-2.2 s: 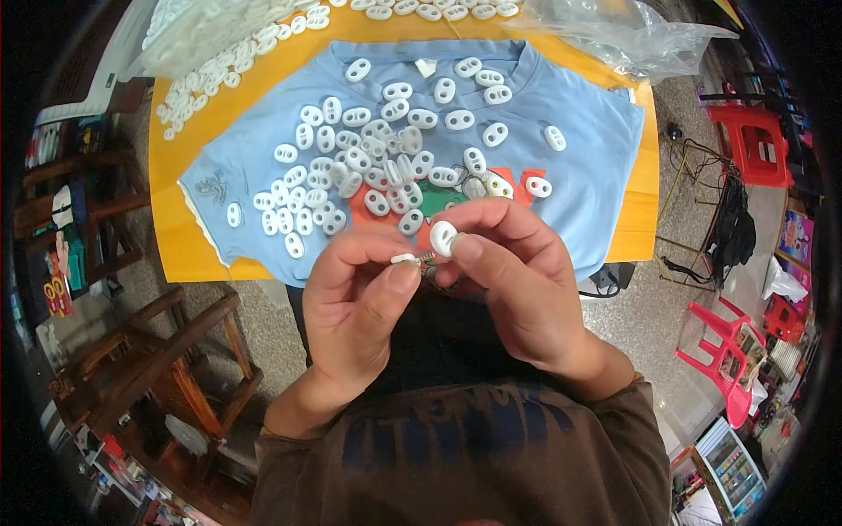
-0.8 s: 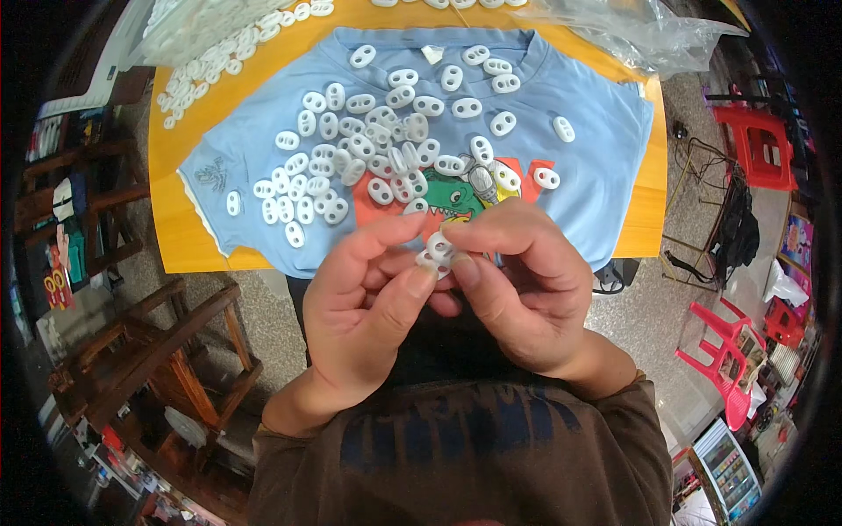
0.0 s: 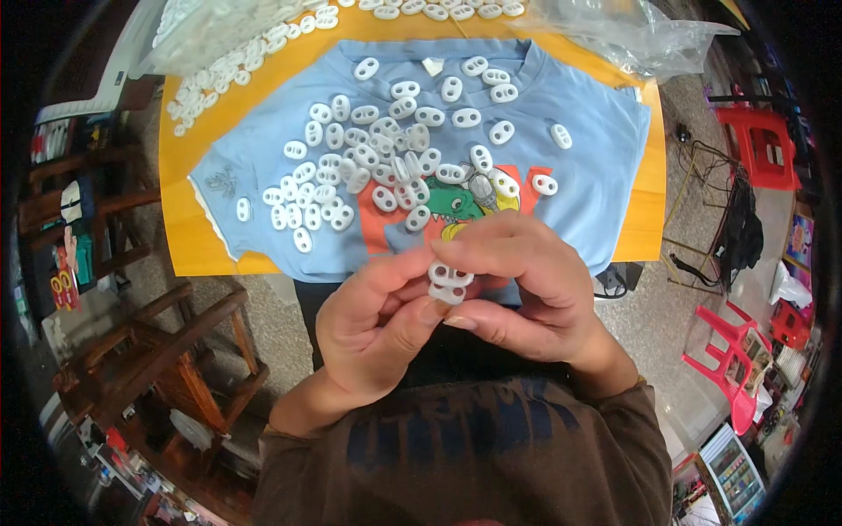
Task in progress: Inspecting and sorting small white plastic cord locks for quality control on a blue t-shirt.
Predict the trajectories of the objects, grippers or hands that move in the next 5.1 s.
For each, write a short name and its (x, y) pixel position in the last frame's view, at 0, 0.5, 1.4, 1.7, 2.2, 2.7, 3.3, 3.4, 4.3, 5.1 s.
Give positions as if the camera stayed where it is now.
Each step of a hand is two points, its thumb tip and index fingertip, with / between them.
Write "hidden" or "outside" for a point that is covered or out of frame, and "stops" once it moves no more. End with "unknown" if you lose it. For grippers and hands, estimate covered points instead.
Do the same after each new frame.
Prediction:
white oval cord lock housing: (451, 275) (449, 289) (435, 303) (420, 306) (421, 297) (419, 295) (420, 305) (417, 307) (414, 301) hidden
white cord lock plunger insert: (446, 293) (447, 308) (432, 317) (417, 319) (420, 311) (420, 308) (422, 315) (420, 316) (415, 304) hidden
left hand: (430, 313)/(430, 246) (426, 335)/(421, 270) (421, 343)/(404, 294) (412, 338)/(390, 298) (417, 333)/(388, 283) (431, 329)/(396, 280) (437, 331)/(402, 296) (436, 331)/(400, 295) (435, 318)/(406, 290) unknown
right hand: (456, 315)/(442, 252) (455, 328)/(438, 273) (446, 339)/(422, 284) (418, 337)/(406, 294) (428, 331)/(401, 276) (440, 323)/(401, 279) (447, 326)/(406, 287) (442, 325)/(402, 287) (437, 314)/(408, 286) unknown

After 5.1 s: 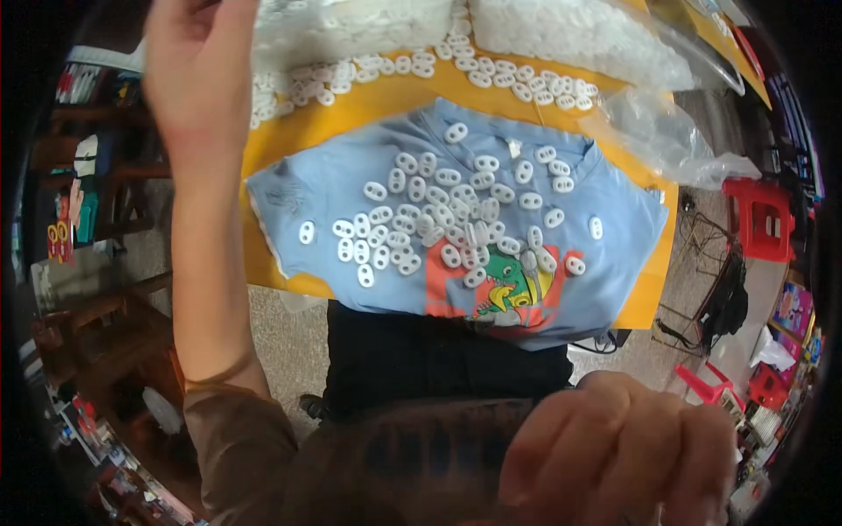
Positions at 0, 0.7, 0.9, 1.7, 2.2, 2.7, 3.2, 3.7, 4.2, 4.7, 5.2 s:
white cord lock plunger insert: hidden hidden hidden hidden hidden (489, 211) (486, 239) (477, 230) (434, 285) (292, 225) (299, 224)
left hand: outside (438, 239)/(457, 214) (455, 255)/(484, 225) (469, 256)/(482, 230) (485, 231)/(508, 204) (471, 223)/(486, 203) (466, 239)/(480, 220) (450, 246)/(457, 224) (424, 286)/(436, 267) (287, 237)/(282, 221) (295, 236)/(286, 221)
right hand: (725, 502)/(701, 491) (728, 393)/(685, 352) (728, 401)/(687, 362) (579, 281)/(606, 235) (576, 284)/(594, 247) (577, 285)/(595, 247) (566, 292)/(588, 238) (495, 264)/(488, 240) (459, 286)/(446, 251) (355, 230)/(343, 217) (366, 208)/(357, 195)

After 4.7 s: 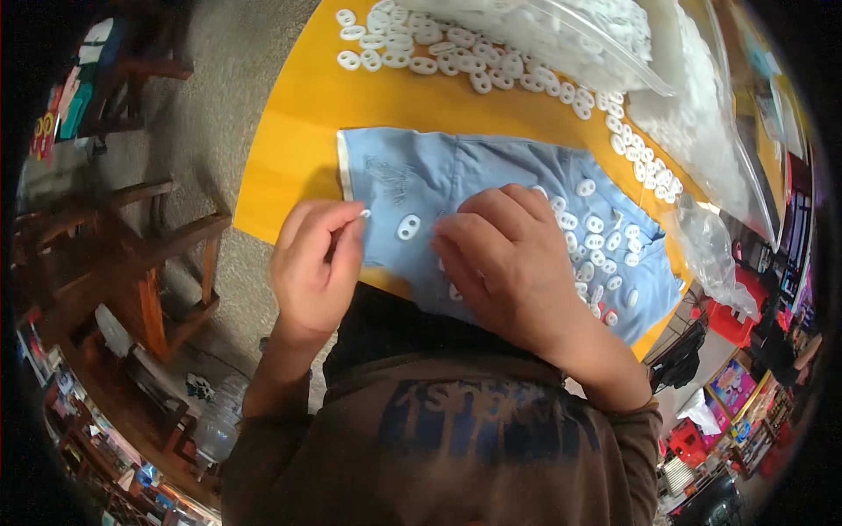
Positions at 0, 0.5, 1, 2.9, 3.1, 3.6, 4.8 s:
white cord lock plunger insert: (364, 213) (372, 213) (375, 208) (492, 282) (489, 283) (489, 293) (489, 292)
left hand: (354, 224)/(355, 207) (360, 224)/(359, 206) (362, 217)/(363, 202) (478, 296)/(485, 272) (476, 296)/(482, 269) (473, 302)/(481, 279) (473, 306)/(486, 285)
right hand: (452, 247)/(452, 235) (461, 221)/(459, 206) (460, 213)/(463, 206) (526, 303)/(535, 300) (522, 302)/(531, 299) (525, 312)/(537, 308) (519, 315)/(533, 303)

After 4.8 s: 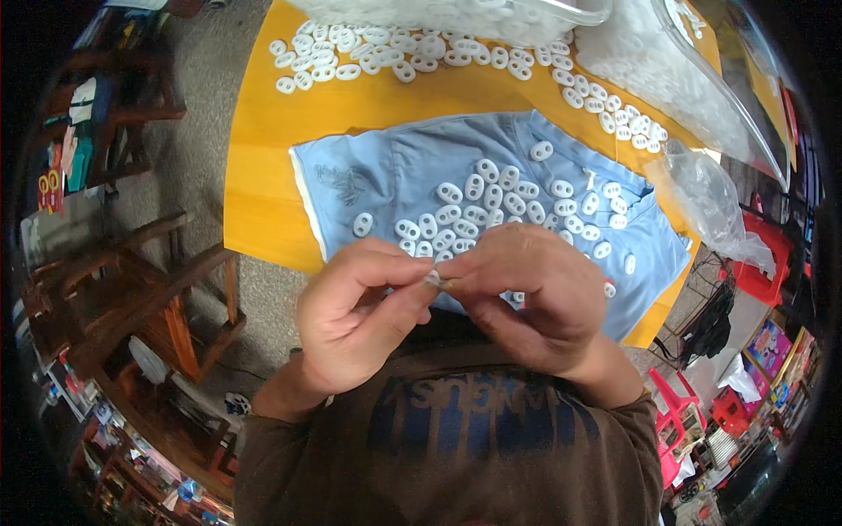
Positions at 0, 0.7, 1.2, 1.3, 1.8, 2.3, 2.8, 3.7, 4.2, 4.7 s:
white oval cord lock housing: (355, 227) (355, 227) (390, 235) (398, 237) (448, 250) (484, 266) (494, 268) (494, 272) (493, 272) (499, 279)
white cord lock plunger insert: (433, 277) (308, 254) (308, 260) (310, 261) (398, 273) (438, 278) (451, 278) (468, 275) (475, 283) (489, 292)
small metal spring: (443, 283) (318, 252) (316, 258) (318, 260) (414, 274) (455, 279) (465, 279) hidden hidden hidden
left hand: (421, 293)/(425, 271) (304, 262)/(294, 246) (303, 269)/(294, 252) (306, 270)/(297, 253) (389, 285)/(387, 258) (435, 290)/(432, 263) (442, 286)/(441, 260) (450, 290)/(454, 265) (459, 300)/(469, 257) (468, 302)/(472, 244)
right hand: (465, 298)/(465, 284) (396, 241)/(377, 224) (400, 248)/(381, 229) (399, 249)/(378, 231) (468, 235)/(431, 224) (511, 261)/(471, 238) (512, 269)/(473, 251) (500, 283)/(498, 253) (504, 284)/(498, 250) (499, 314)/(506, 264)

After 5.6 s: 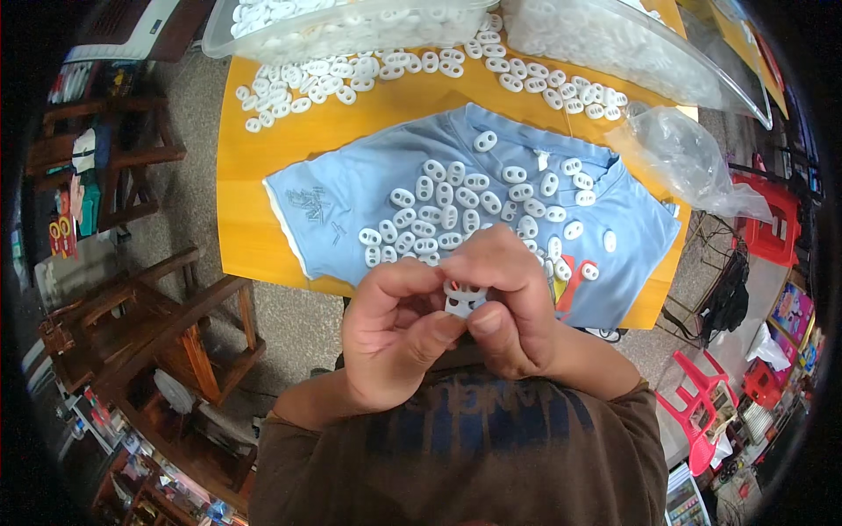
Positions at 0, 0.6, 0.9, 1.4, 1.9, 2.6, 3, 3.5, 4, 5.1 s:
white oval cord lock housing: (466, 289) (458, 304) (459, 301) (341, 305) hidden hidden (409, 192) hidden hidden hidden
white cord lock plunger insert: (509, 210) (509, 210) (509, 210) (509, 210) (509, 210) (509, 210) hidden hidden hidden (270, 241)
left hand: (452, 328)/(433, 276) (451, 327)/(434, 295) (449, 321)/(429, 284) (333, 313)/(318, 299) (223, 303)/(210, 294) (481, 243)/(491, 228) (489, 223)/(504, 202) (521, 225)/(521, 211) (365, 278)/(363, 251) (311, 259)/(302, 237)
right hand: (476, 331)/(447, 266) (476, 327)/(443, 285) (478, 319)/(444, 278) (499, 281)/(499, 237) (627, 241)/(626, 228) (604, 242)/(613, 230) (602, 240)/(608, 228) (614, 238)/(615, 227) (498, 269)/(479, 236) (368, 264)/(346, 242)

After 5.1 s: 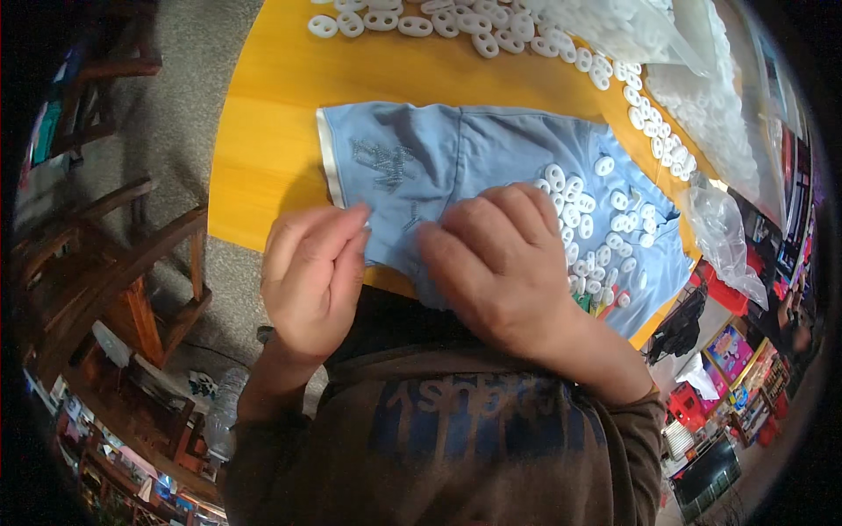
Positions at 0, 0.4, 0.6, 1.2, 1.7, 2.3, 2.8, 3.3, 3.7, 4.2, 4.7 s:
white cord lock plunger insert: (367, 225) (377, 234) (382, 238) (398, 253) (514, 303) (534, 310) (532, 303) (544, 309) (524, 290) (530, 267) (528, 279)
small metal spring: hidden hidden hidden (478, 258) (536, 317) (551, 320) (547, 312) (559, 319) hidden hidden hidden
left hand: (356, 236)/(362, 207) (359, 229)/(363, 203) (357, 228)/(362, 202) (388, 263)/(382, 229) (502, 314)/(505, 278) (516, 318)/(530, 297) (520, 316)/(523, 286) (525, 320)/(533, 298) (505, 299)/(517, 282) (522, 287)/(525, 264) (524, 288)/(525, 274)
right hand: (449, 262)/(435, 231) (431, 232)/(431, 220) (426, 221)/(429, 211) (492, 270)/(514, 223) (550, 326)/(580, 277) (560, 323)/(591, 294) (552, 314)/(582, 304) (555, 324)/(586, 313) (553, 310)/(573, 297) (580, 301)/(585, 290) (575, 306)/(570, 300)

